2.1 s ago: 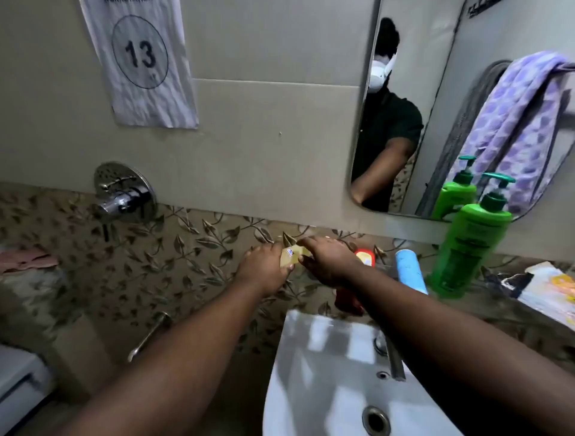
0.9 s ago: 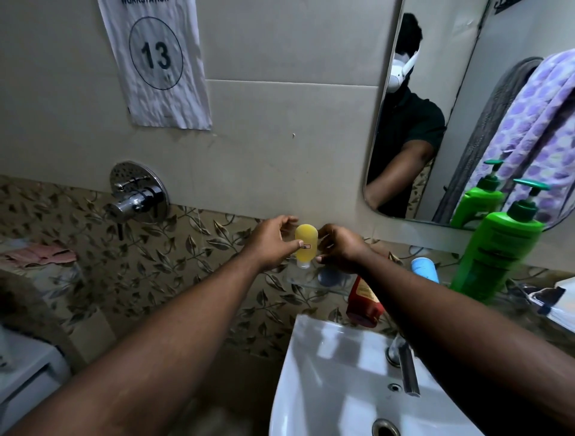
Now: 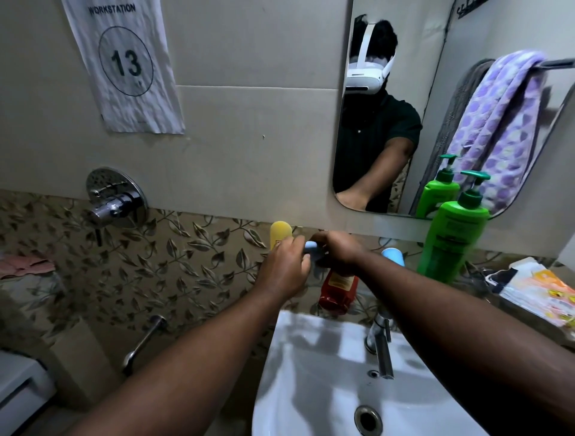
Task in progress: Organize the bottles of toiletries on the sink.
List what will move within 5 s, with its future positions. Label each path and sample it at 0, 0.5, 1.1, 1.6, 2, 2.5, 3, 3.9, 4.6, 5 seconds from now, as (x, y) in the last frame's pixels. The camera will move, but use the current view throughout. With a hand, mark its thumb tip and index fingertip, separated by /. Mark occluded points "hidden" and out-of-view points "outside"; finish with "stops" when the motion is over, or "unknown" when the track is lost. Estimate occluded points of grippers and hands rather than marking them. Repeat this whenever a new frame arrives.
small blue-grey squeeze bottle: (311, 250) (314, 249) (323, 251) stops
red bottle: (340, 287) (340, 287) (342, 282) (352, 269) (364, 245) (365, 239) (369, 238) (419, 243) stops
light blue bottle with white pump: (393, 259) (393, 259) (393, 259) (393, 259) (393, 259) (393, 259) (393, 259) (400, 291) (409, 263) (400, 252)
left hand: (307, 254)/(304, 248) (308, 226)/(314, 224) (342, 273)/(332, 264) (341, 293)/(346, 285) (356, 232)/(367, 213) (359, 210)/(369, 191) (363, 212)/(372, 194) (399, 284)/(405, 281) (417, 255)/(419, 242) (413, 224)/(409, 211)
right hand: (321, 264)/(314, 250) (316, 259)/(317, 243) (359, 252)/(345, 240) (373, 272)/(347, 263) (368, 251)/(360, 247) (366, 256)/(359, 239) (359, 259)/(357, 237) (406, 267)/(394, 253) (435, 281)/(420, 259) (409, 278)/(408, 253)

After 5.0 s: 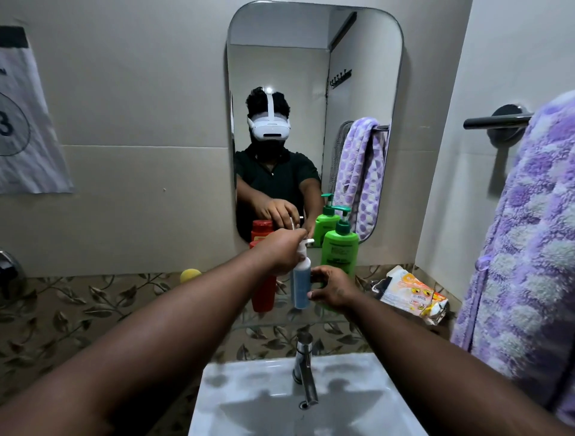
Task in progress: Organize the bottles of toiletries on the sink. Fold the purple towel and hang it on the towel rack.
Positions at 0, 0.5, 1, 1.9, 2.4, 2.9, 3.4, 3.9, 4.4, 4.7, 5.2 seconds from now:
light blue bottle with white pump: (301, 280) (300, 280) (300, 279) (301, 281) (301, 281) (300, 278) (300, 277) (286, 264) stops
green pump bottle: (339, 255) (339, 255) (339, 255) (339, 263) (341, 262) (340, 262) (341, 262) (326, 247) stops
left hand: (305, 254)/(301, 243) (307, 251)/(306, 238) (305, 251)/(308, 230) (337, 240)/(326, 229) (316, 243)/(310, 229) (300, 242)/(306, 234) (302, 245)/(306, 232) (331, 248)/(324, 216) (411, 208)/(390, 193) (517, 193)/(501, 186) outside
right hand: (311, 301)/(309, 279) (298, 296)/(306, 281) (313, 296)/(321, 298) (335, 273)/(347, 257) (333, 276)/(350, 254) (329, 276)/(351, 253) (333, 279)/(355, 253) (337, 281)/(362, 252) (386, 253)/(405, 227) (537, 198)/(552, 160) outside

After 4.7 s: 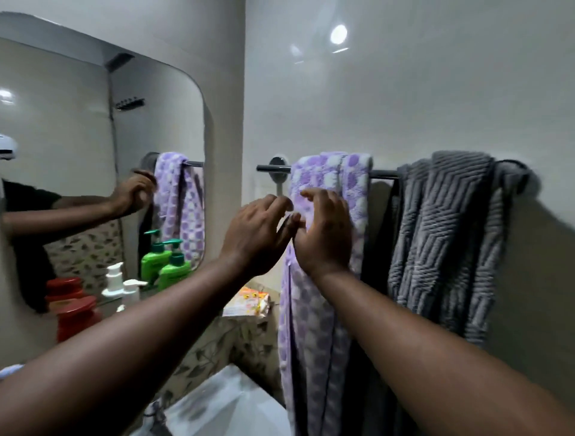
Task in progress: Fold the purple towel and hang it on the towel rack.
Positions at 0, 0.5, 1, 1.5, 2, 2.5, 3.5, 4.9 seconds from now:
purple patterned towel: (322, 292) (322, 292) (337, 299) (354, 316) (339, 345) (373, 344) (376, 336) (344, 337)
left hand: (295, 215)/(287, 212) (332, 189)/(320, 179) (335, 214)/(329, 224) (366, 241)/(344, 251) (363, 238)/(354, 244) (337, 240)/(336, 249) (408, 164)/(412, 183) (388, 227)/(363, 216)
right hand: (303, 217)/(305, 196) (355, 198)/(366, 178) (341, 202)/(347, 217) (378, 224)/(395, 248) (402, 224)/(392, 234) (423, 188)/(434, 201) (397, 187)/(374, 192) (371, 243)/(374, 236)

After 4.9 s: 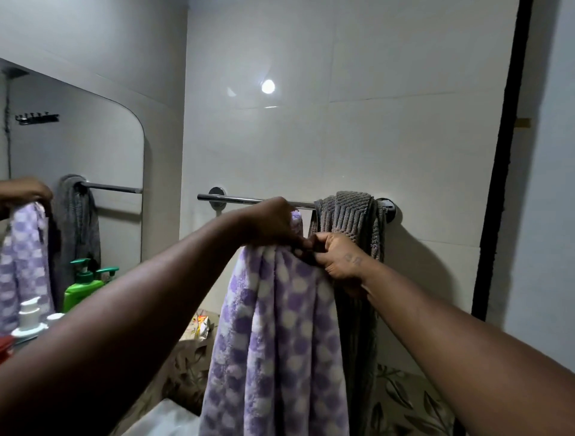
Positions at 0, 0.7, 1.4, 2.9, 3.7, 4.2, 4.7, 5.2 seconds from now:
purple patterned towel: (279, 337) (275, 329) (291, 323) (299, 329) (288, 324) (299, 329) stops
left hand: (308, 247)/(291, 238) (302, 216)/(291, 221) (304, 211)/(291, 212) (326, 238)/(326, 232) (307, 216)/(296, 219) (316, 233)/(312, 226) (327, 245)/(316, 241) (336, 231)/(325, 234)
right hand: (297, 259)/(299, 253) (308, 230)/(308, 234) (317, 239)/(316, 247) (318, 227)/(330, 226) (327, 256)/(330, 253) (317, 239)/(328, 238) (318, 232)/(324, 232) (322, 230)/(326, 226)

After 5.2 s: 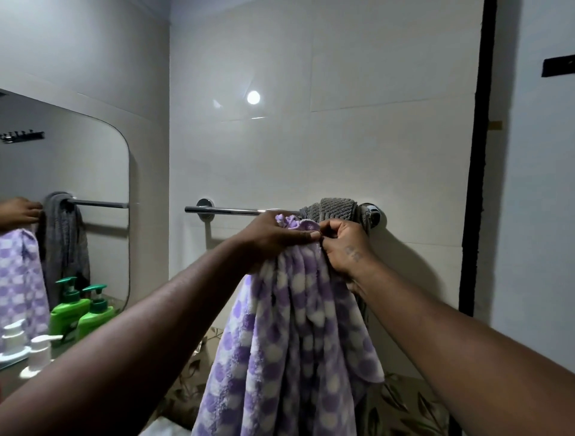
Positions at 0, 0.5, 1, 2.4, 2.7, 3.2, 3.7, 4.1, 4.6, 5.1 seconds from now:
purple patterned towel: (286, 337) (294, 341) (287, 342) (279, 339) (286, 341) (292, 350) (303, 333) (308, 333) (292, 348) (321, 346)
left hand: (319, 238)/(310, 241) (322, 250)/(311, 244) (315, 243)/(307, 249) (305, 244)/(293, 251) (305, 232)/(298, 242) (294, 201)/(298, 241) (304, 234)/(297, 239) (286, 240)/(294, 239) (301, 230)/(303, 236) (309, 242)/(314, 243)
right hand: (307, 238)/(310, 234) (315, 237)/(312, 239) (306, 236)/(310, 233) (324, 227)/(320, 234) (324, 226)/(319, 237) (287, 243)/(287, 252) (300, 245)/(299, 243) (303, 252)/(303, 246) (313, 225)/(326, 231) (327, 215)/(333, 229)

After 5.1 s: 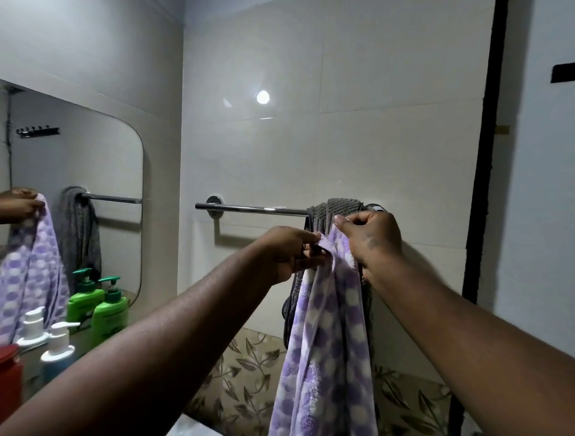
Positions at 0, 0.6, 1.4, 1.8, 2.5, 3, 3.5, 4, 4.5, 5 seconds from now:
purple patterned towel: (325, 340) (310, 347) (312, 342) (312, 343) (309, 346) (308, 348) (320, 347) (332, 339) (331, 348) (325, 345)
left hand: (316, 241)/(321, 242) (310, 244)/(322, 244) (322, 244)/(316, 241) (317, 246)/(314, 246) (315, 245)/(315, 244) (319, 251)/(315, 246) (323, 260)/(318, 272) (329, 268)/(322, 280) (344, 277)/(336, 288) (330, 255)/(314, 265)
right hand: (334, 215)/(339, 228) (311, 243)/(308, 243) (324, 239)/(320, 242) (322, 240)/(321, 244) (322, 240)/(320, 240) (316, 243)/(315, 248) (337, 251)/(329, 250) (335, 228)/(345, 243) (317, 238)/(340, 247) (327, 244)/(328, 251)

